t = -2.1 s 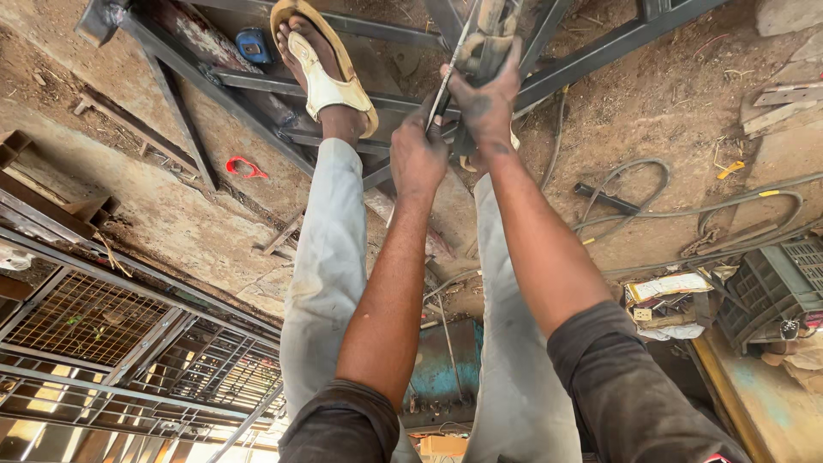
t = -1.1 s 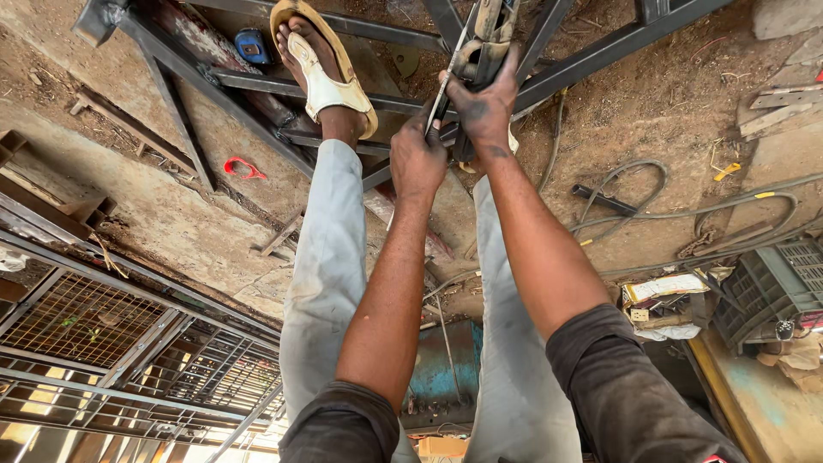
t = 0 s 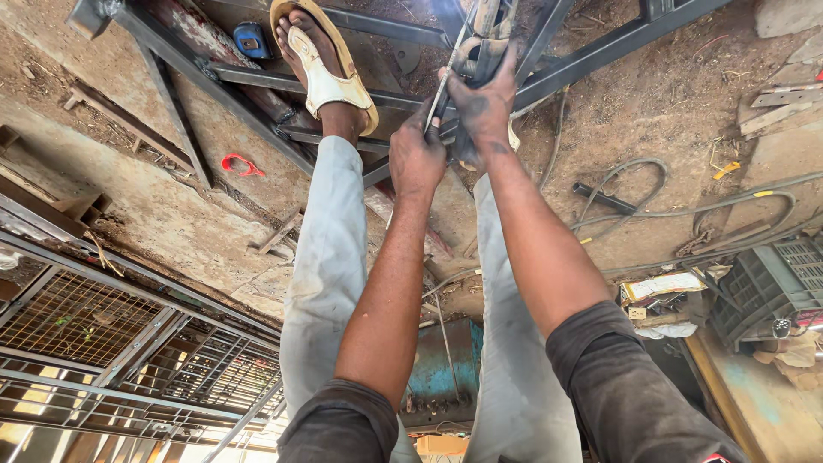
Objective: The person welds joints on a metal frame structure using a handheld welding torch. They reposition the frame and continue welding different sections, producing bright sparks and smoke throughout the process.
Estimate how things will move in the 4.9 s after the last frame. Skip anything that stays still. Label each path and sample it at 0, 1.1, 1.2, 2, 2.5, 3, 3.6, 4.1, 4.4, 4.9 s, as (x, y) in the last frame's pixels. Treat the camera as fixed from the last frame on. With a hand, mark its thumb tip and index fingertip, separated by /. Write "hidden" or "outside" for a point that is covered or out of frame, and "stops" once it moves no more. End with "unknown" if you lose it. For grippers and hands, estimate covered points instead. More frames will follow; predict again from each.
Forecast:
welding electrode holder: (482, 62) (489, 63) (494, 66) (517, 137) (512, 133) (515, 125) (503, 130) (507, 125) stops
spare welding rod: (442, 87) (444, 89) (448, 91) (478, 179) (473, 175) (473, 164) (472, 163) (475, 159) stops
left hand: (435, 118)/(431, 94) (437, 123)/(436, 98) (438, 123)/(437, 99) (478, 185)/(474, 157) (471, 182)/(471, 150) (472, 178)/(465, 158) (471, 182)/(463, 160) (475, 178)/(467, 157) stops
right hand: (444, 73)/(511, 37) (453, 75)/(513, 37) (457, 82)/(523, 52) (480, 147)/(517, 126) (479, 141)/(510, 120) (477, 131)/(514, 110) (467, 142)/(503, 121) (473, 137)/(507, 105) (473, 138)/(507, 109) (472, 140)/(511, 114)

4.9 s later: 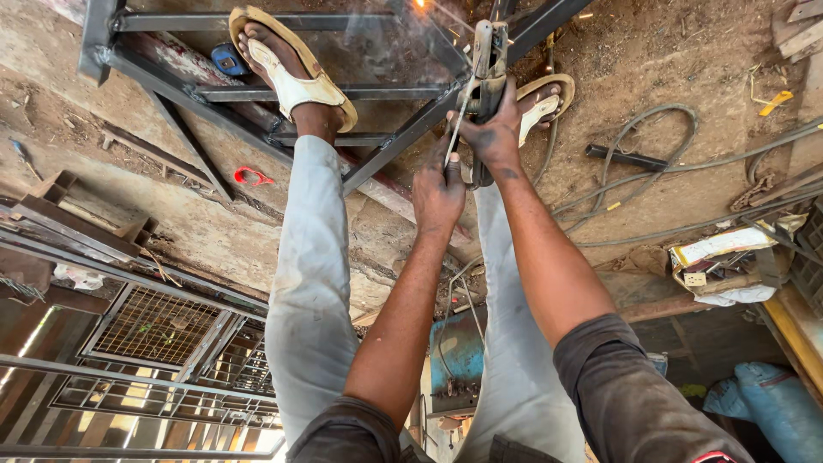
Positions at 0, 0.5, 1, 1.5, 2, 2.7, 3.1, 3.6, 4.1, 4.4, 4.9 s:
welding electrode holder: (486, 93) (479, 89) (481, 90) (481, 91) (483, 92) (511, 148) (440, 143) (437, 134) stops
spare welding rod: (454, 134) (451, 130) (454, 130) (454, 131) (457, 132) (485, 164) (413, 152) (415, 144) stops
left hand: (453, 153)/(447, 132) (453, 152)/(445, 129) (456, 153)/(447, 130) (457, 150)/(449, 130) (458, 153)/(450, 132) (482, 184)/(476, 174) (420, 168)/(423, 173) (423, 163)/(423, 169) (428, 160)/(421, 159) stops
right hand: (448, 113)/(484, 80) (447, 110)/(481, 77) (448, 112)/(482, 78) (448, 113)/(479, 76) (449, 114)/(480, 80) (486, 164)/(513, 134) (434, 166)/(454, 134) (433, 162)/(455, 129) stops

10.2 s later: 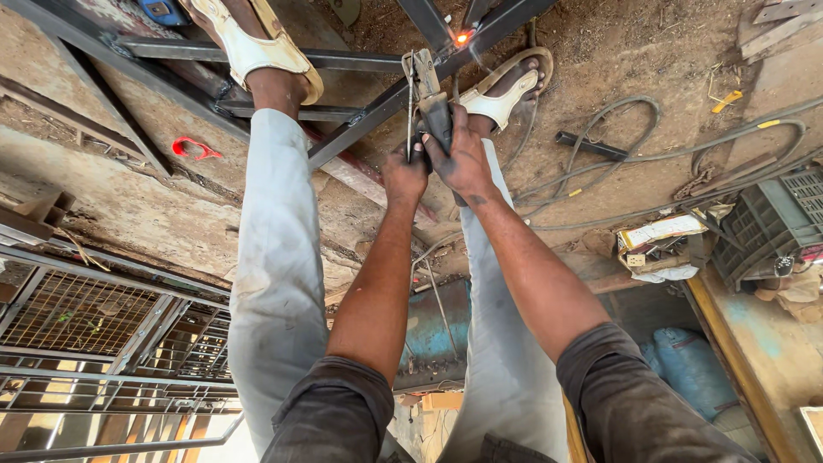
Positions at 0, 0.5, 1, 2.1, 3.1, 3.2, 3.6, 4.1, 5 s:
welding electrode holder: (433, 107) (436, 102) (436, 99) (593, 162) (571, 139) (574, 124) (565, 82) (562, 85) (552, 94)
spare welding rod: (410, 126) (413, 124) (414, 122) (454, 198) (536, 143) (544, 138) (575, 117) (566, 118) (546, 104)
left hand: (418, 143)/(419, 143) (422, 141)/(419, 139) (422, 139)/(419, 136) (470, 207)/(470, 191) (534, 179)/(537, 165) (550, 156)/(547, 141) (555, 115)/(550, 98) (544, 122)/(542, 103) (543, 105)/(537, 94)
right hand: (428, 136)/(448, 102) (430, 132)/(450, 100) (432, 132)/(447, 99) (606, 184)/(600, 153) (562, 172)/(580, 130) (559, 156)/(578, 114) (542, 117)/(563, 79) (538, 118)/(560, 87) (532, 117)/(549, 88)

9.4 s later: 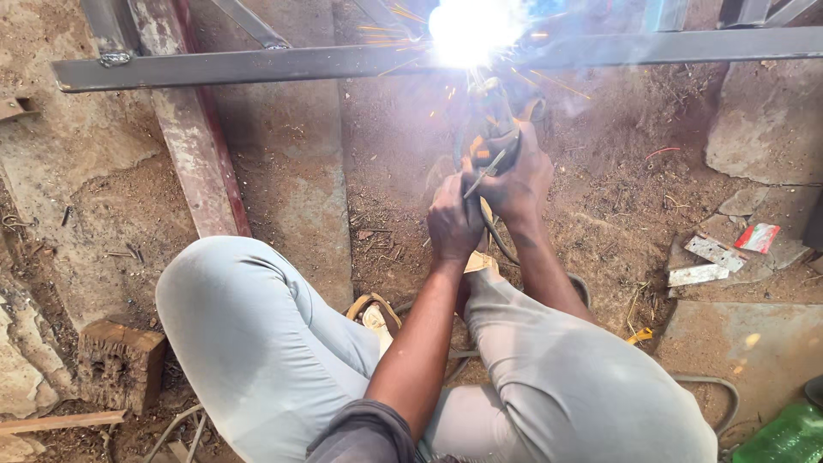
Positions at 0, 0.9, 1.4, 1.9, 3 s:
welding electrode holder: (498, 132) (504, 126) (555, 131) (593, 50) outside
spare welding rod: (476, 184) (478, 181) (524, 182) (541, 125) (495, 133)
left hand: (473, 182)/(468, 176) (475, 182)/(470, 168) (505, 181)/(506, 173) (550, 135)/(557, 114) (512, 130)/(519, 116)
right hand: (465, 160)/(500, 125) (467, 156)/(504, 130) (511, 163)/(555, 133) (575, 105)/(619, 53) outside

